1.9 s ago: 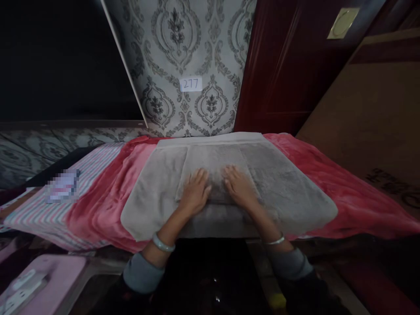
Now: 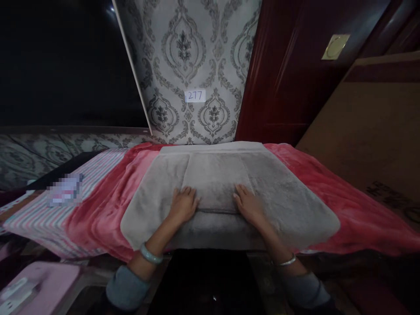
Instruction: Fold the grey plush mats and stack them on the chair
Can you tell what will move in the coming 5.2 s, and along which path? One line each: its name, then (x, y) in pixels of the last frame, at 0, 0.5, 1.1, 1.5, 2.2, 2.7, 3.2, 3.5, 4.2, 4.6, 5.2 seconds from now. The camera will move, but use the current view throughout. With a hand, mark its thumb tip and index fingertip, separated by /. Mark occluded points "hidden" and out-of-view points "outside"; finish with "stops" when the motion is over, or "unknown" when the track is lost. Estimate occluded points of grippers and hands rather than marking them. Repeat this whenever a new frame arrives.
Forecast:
left hand: (199, 197)/(198, 190) (215, 192)/(214, 181) (223, 167)/(224, 160) (220, 169)/(215, 162) (192, 181)/(190, 172) (214, 194)/(215, 183) (199, 201)/(194, 190) (220, 194)/(218, 182) (196, 205)/(194, 192) (194, 205)/(193, 193) (187, 201)/(188, 191)
right hand: (234, 194)/(234, 185) (222, 192)/(220, 182) (229, 163)/(227, 157) (227, 168)/(225, 162) (226, 188)/(225, 178) (217, 193)/(214, 183) (223, 215)/(215, 205) (234, 193)/(231, 182) (258, 199)/(257, 192) (253, 203)/(257, 201) (237, 199)/(240, 195)

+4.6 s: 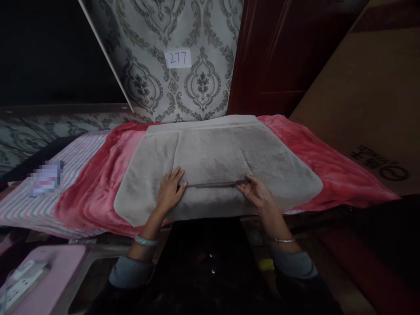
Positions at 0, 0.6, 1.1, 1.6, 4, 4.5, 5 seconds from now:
small grey plush mat: (211, 157) (210, 156) (214, 159) (228, 182) (195, 166) stops
left hand: (186, 183)/(184, 172) (178, 180)/(178, 171) (171, 176)/(173, 169) (190, 162)/(189, 153) unknown
right hand: (243, 176)/(247, 174) (227, 173)/(231, 170) (235, 171)/(240, 162) (267, 195)/(268, 189) (235, 175)/(236, 173) (235, 177)/(237, 181) (234, 168)/(233, 158)

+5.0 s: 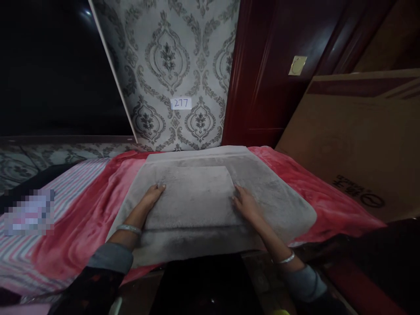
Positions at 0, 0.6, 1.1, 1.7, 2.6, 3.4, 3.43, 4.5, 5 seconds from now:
left hand: (165, 185)/(164, 187) (191, 183)/(187, 175) (188, 182)/(186, 175) (187, 181)/(183, 174) (181, 201)/(179, 190) (180, 204)/(179, 193) (181, 206)/(179, 194) (177, 180)/(176, 173) (180, 181)/(178, 174)
right hand: (234, 197)/(232, 187) (207, 181)/(209, 173) (208, 181)/(209, 173) (203, 181)/(205, 173) (189, 204)/(190, 191) (204, 209)/(206, 195) (198, 211)/(200, 196) (193, 181)/(192, 171) (203, 176)/(207, 170)

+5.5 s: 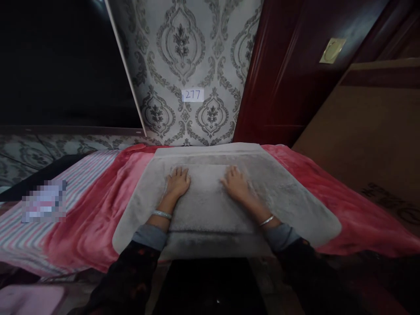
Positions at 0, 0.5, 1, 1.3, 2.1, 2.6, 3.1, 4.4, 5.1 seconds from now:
left hand: (188, 177)/(187, 170) (189, 176)/(186, 169) (189, 183)/(187, 174) (186, 211)/(184, 197) (178, 224)/(179, 209) stops
right hand: (221, 180)/(225, 170) (226, 196)/(231, 184) (243, 205)/(247, 193) (207, 204)/(208, 188) (202, 201)/(200, 188) (207, 178)/(207, 170) (181, 178)/(182, 170) (229, 214)/(231, 199) (240, 189)/(239, 181)

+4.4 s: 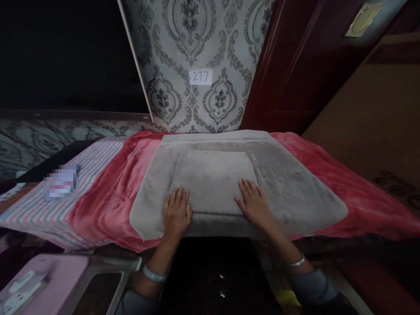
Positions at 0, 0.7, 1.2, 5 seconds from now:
left hand: (187, 205)/(188, 191) (186, 204)/(187, 191) (166, 195)/(166, 189) unknown
right hand: (236, 197)/(238, 183) (246, 174)/(245, 167) (244, 165)/(243, 166) (265, 201)/(264, 193)

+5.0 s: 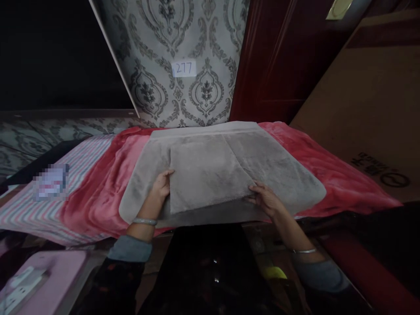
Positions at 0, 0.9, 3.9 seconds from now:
small grey plush mat: (207, 172) (204, 169) (238, 166)
right hand: (247, 187)/(247, 180) (224, 178)/(228, 167) (265, 209)/(263, 194)

